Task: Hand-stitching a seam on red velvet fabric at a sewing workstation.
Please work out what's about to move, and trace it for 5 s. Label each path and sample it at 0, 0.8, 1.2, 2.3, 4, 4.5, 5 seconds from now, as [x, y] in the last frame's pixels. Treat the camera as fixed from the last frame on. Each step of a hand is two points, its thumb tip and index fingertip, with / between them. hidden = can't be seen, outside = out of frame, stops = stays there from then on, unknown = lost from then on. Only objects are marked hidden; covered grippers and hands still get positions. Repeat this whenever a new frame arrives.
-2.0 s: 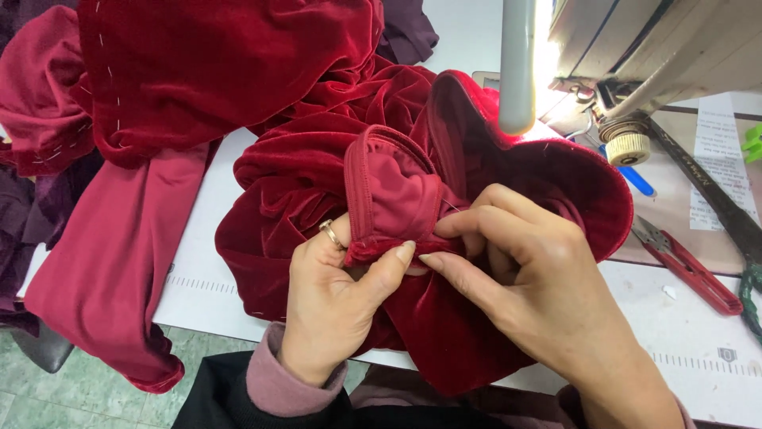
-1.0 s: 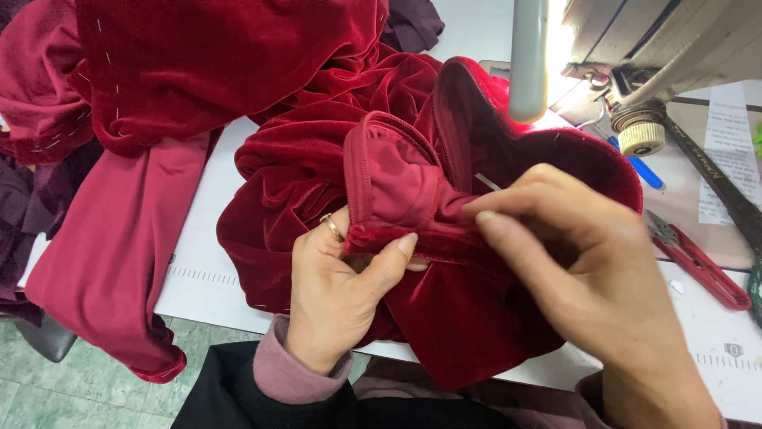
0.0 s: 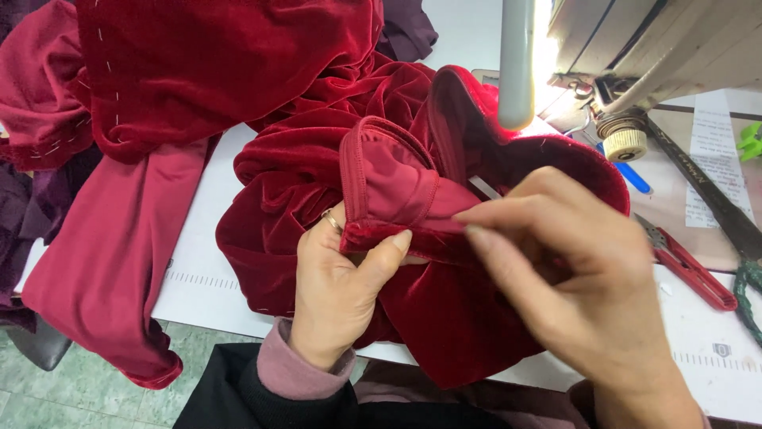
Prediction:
red velvet garment with zipper and lining: [411, 217] [410, 216] [411, 213] [411, 215] [425, 225] stops
right hand: [472, 228]/[456, 225] [424, 239]/[430, 225] [424, 234]/[433, 229] [523, 228]/[515, 210] outside unknown

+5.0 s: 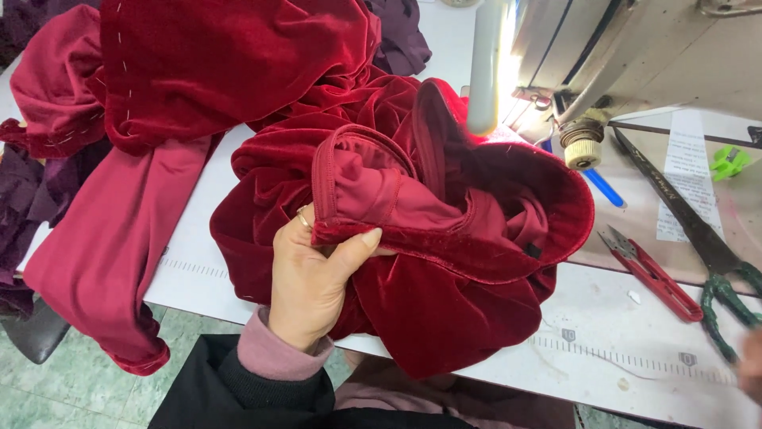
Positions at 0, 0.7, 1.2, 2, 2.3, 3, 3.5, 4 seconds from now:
right hand: [702, 322]/[714, 338] [431, 240]/[421, 243] [428, 243]/[429, 253] [430, 241]/[429, 250] [433, 243]/[432, 255] [430, 241]/[426, 255] stops

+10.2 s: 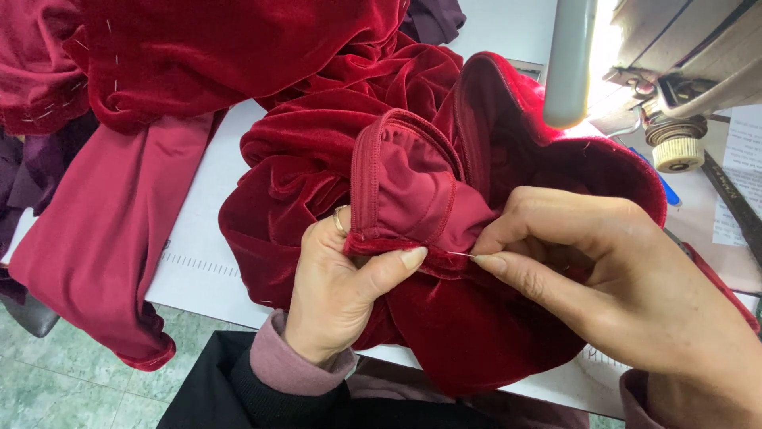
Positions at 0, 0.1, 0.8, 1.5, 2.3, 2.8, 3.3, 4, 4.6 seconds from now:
threaded sewing needle: [461, 254] [461, 253] [456, 255] [446, 256] [462, 258] stops
right hand: [487, 257]/[475, 275] [488, 257]/[474, 274] [480, 256]/[472, 273] [469, 256]/[476, 277] [491, 261]/[477, 281] [487, 261]/[478, 283] stops

